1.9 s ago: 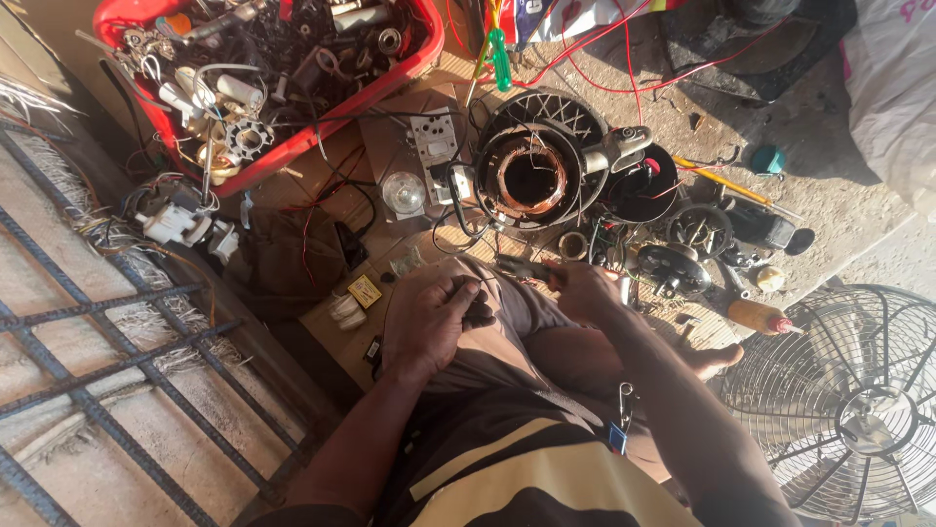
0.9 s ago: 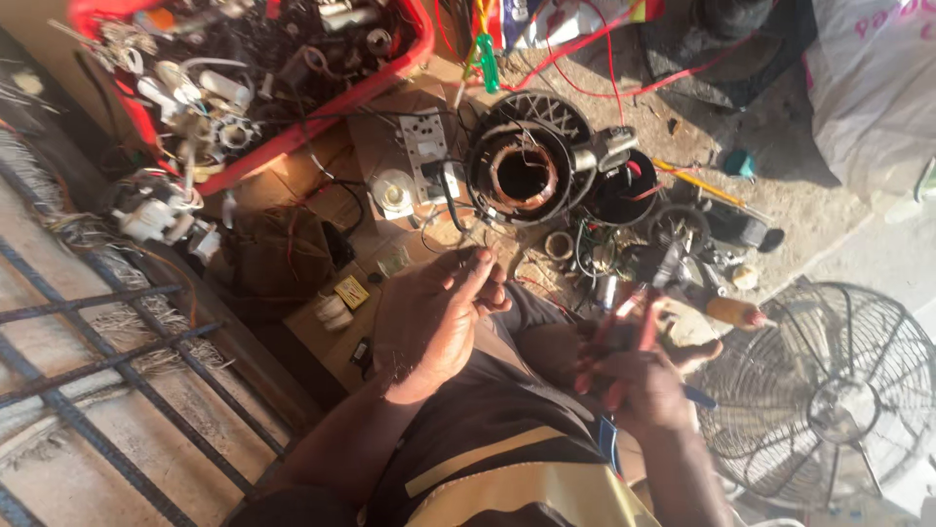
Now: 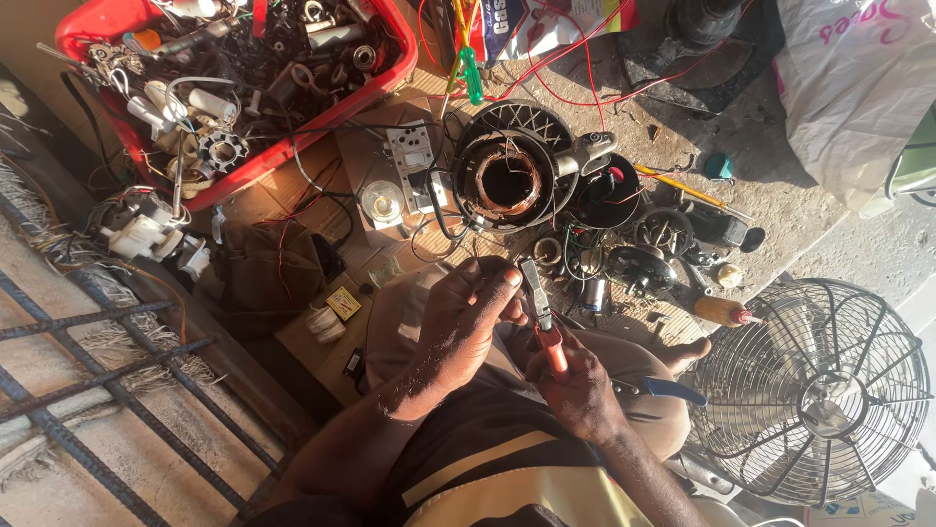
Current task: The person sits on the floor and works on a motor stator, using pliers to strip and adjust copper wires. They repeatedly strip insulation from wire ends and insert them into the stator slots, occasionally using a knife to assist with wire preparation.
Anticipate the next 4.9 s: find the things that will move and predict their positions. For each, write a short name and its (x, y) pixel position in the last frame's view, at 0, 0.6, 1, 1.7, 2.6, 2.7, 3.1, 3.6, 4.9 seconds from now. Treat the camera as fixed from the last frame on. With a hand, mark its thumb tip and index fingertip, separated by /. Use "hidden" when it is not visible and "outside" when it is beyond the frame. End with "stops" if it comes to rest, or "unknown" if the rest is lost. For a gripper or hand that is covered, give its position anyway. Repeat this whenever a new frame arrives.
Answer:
red-handled pliers: (544, 318) (542, 320) (538, 321) (537, 323) (540, 319) (540, 319) (536, 318) (535, 317) (524, 305)
short thin black wire piece: (518, 268) (513, 270) (505, 269) (503, 269) (503, 266) (503, 265) (497, 265) (496, 266) (522, 314)
left hand: (511, 276)/(520, 278) (505, 273)/(512, 281) (503, 275)/(507, 273) (500, 276)/(500, 278) (495, 273)/(495, 267) (495, 271)/(497, 269) (488, 272)/(489, 265) (482, 272)/(485, 269) (504, 313)/(514, 316)
right hand: (537, 377)/(530, 371) (540, 372)/(529, 366) (543, 369)/(530, 368) (549, 373)/(533, 367) (541, 381)/(524, 362) (541, 382)/(525, 367) (541, 382)/(527, 372) (535, 372)/(530, 370) (531, 326)/(526, 313)

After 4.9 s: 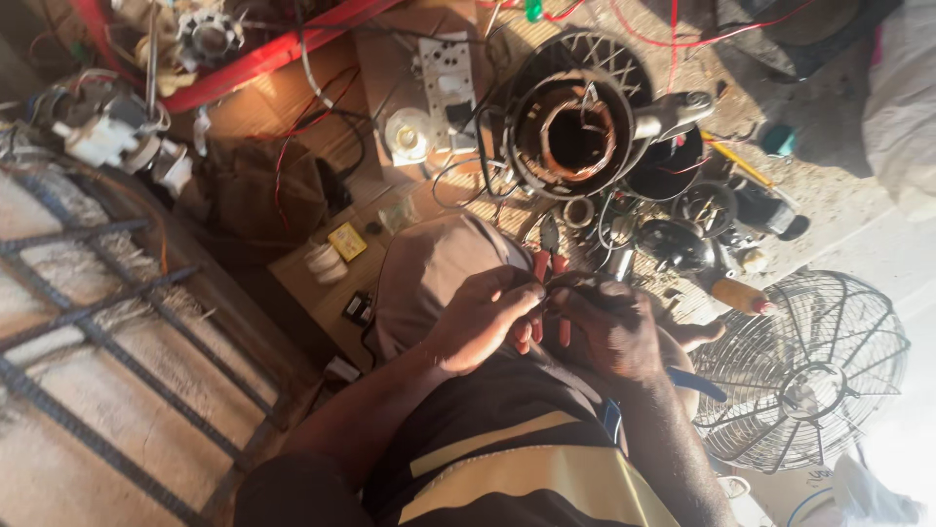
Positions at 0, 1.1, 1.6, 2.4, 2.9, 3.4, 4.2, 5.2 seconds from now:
short thin black wire piece: (553, 287) (595, 197) (593, 193) (583, 201) stops
left hand: (532, 283)/(542, 286) (583, 206)/(587, 192) (580, 204)/(585, 192) (550, 204)/(578, 193) (552, 200)/(577, 191) (574, 197)/(581, 185) (544, 197)/(564, 191) (544, 196)/(567, 187)
right hand: (561, 302)/(557, 286) (617, 203)/(607, 192) (611, 200)/(606, 196) (608, 204)/(601, 199) (606, 203)/(602, 202) (603, 207)/(601, 204) (599, 210)/(593, 205) (595, 204)/(593, 206)

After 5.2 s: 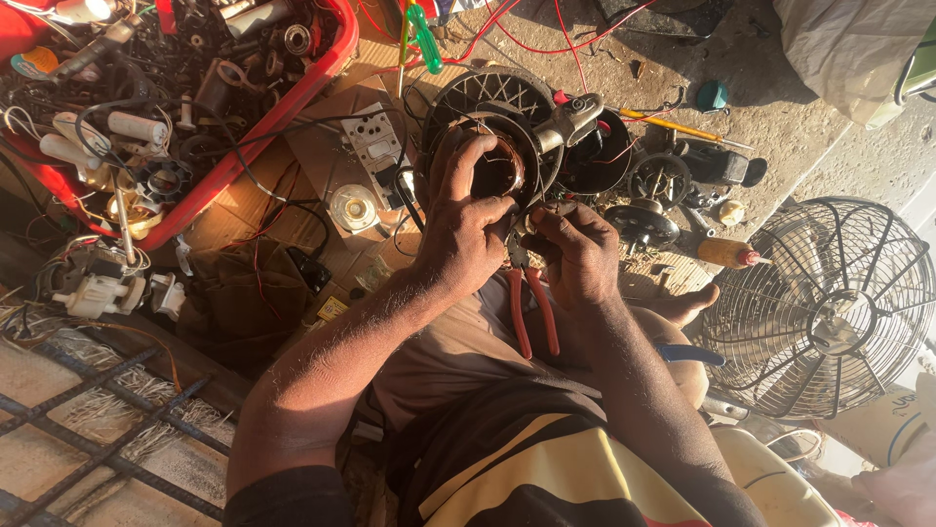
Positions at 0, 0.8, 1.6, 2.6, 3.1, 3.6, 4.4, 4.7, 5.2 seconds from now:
short thin black wire piece: (528, 215) (528, 215) (539, 211) (552, 252) (538, 268) (526, 270) (527, 269) (530, 265) (536, 255)
left hand: (494, 221)/(511, 207) (481, 223)/(505, 207) (486, 215)/(491, 205) (537, 258)/(543, 238) (536, 278)/(534, 266) (519, 274)/(521, 270) (512, 273)/(511, 267) (510, 272)/(509, 272) (486, 261)/(478, 254)
right hand: (545, 213)/(544, 214) (542, 216)/(538, 214) (556, 209)/(550, 208) (574, 249)/(563, 252) (552, 263)/(547, 260) (549, 267)/(543, 268) (548, 263)/(543, 261) (554, 261)/(548, 261) (549, 260)/(560, 256)

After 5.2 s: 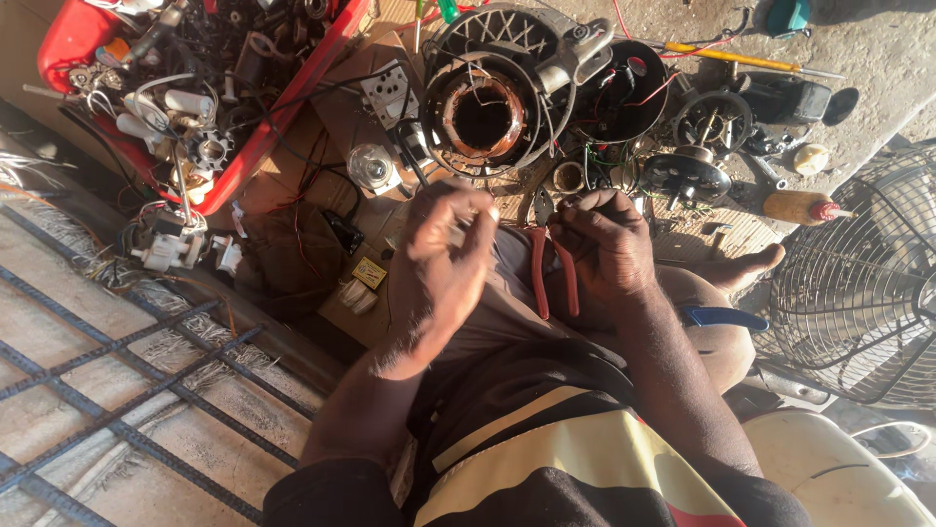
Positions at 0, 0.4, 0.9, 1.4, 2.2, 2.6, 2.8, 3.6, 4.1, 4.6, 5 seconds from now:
short thin black wire piece: (562, 209) (567, 218) (561, 218) (558, 217) (495, 176) (504, 158) (512, 159) (515, 153) (516, 160) (542, 177) (534, 175)
left hand: (498, 213)/(489, 206) (508, 163)/(507, 153) (472, 160)/(462, 157) (464, 154)/(458, 148) (438, 251)/(433, 239) (452, 243)/(445, 237) (454, 243)/(446, 237) (455, 242)/(449, 236) (437, 160)/(432, 143) (471, 157)/(456, 127) (470, 156)/(458, 127)
right hand: (576, 214)/(587, 210) (580, 220)/(581, 213) (575, 220)/(576, 212) (572, 220)/(573, 213) (496, 189)/(507, 169) (505, 164)/(514, 157) (519, 163)/(520, 154) (519, 160)/(518, 155) (521, 172)/(524, 153) (547, 191)/(550, 174) (539, 188)/(540, 173)

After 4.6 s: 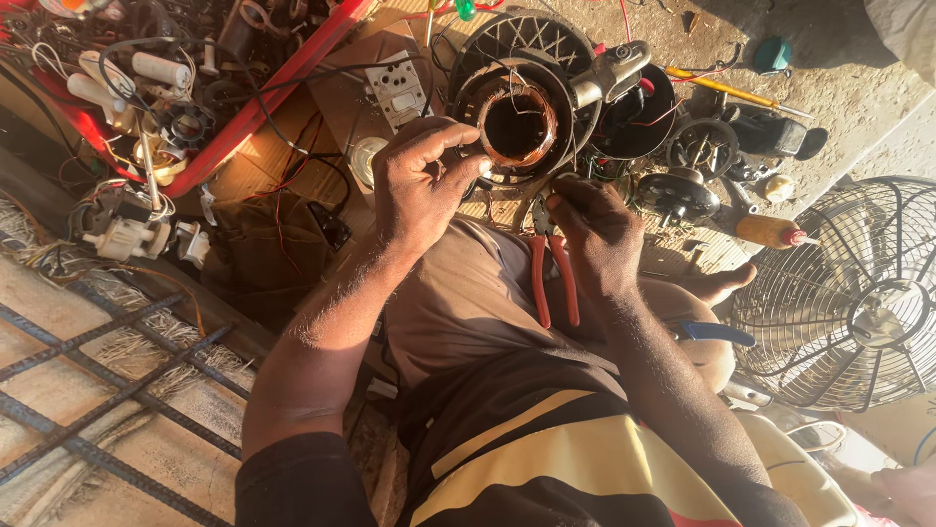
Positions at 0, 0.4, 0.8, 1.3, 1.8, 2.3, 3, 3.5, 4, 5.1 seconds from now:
short thin black wire piece: (550, 187) (544, 185) (525, 174) (515, 175) (517, 171) (514, 185) (511, 184) (517, 183) hidden hidden
left hand: (485, 162)/(474, 131) (485, 161)/(478, 132) (486, 164)/(482, 136) (490, 163)/(483, 136) (494, 163)/(483, 139) (498, 163)/(483, 139) (495, 164)/(478, 143) (495, 164)/(478, 145) (489, 165)/(473, 148) (488, 198)/(477, 177)
right hand: (555, 202)/(556, 185) (549, 198)/(549, 183) (535, 186)/(542, 164) (524, 190)/(526, 172) (527, 184)/(534, 171) (527, 193)/(532, 180) (520, 195)/(525, 182) (528, 191)/(533, 180) (605, 201)/(599, 183) (593, 234)/(594, 224)

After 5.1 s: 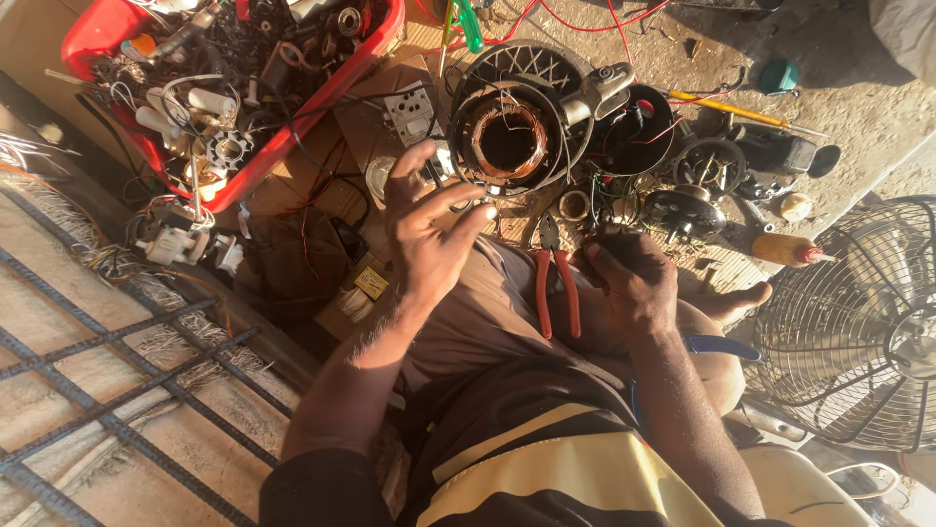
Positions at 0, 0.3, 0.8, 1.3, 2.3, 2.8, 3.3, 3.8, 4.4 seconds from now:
left hand: (488, 211)/(477, 191) (509, 210)/(503, 184) (518, 203)/(514, 182) (515, 187)/(514, 181) (515, 177)/(519, 179) (523, 180)/(523, 176) (486, 158)/(484, 139) (477, 186)/(471, 136) (519, 198)/(502, 177)
right hand: (597, 249)/(598, 240) (592, 250)/(591, 243) (594, 254)/(596, 246) (599, 254)/(600, 248) (593, 253)/(598, 246) (586, 251)/(592, 244) (584, 258)/(592, 251) (589, 256)/(595, 246) (588, 202)/(586, 196)

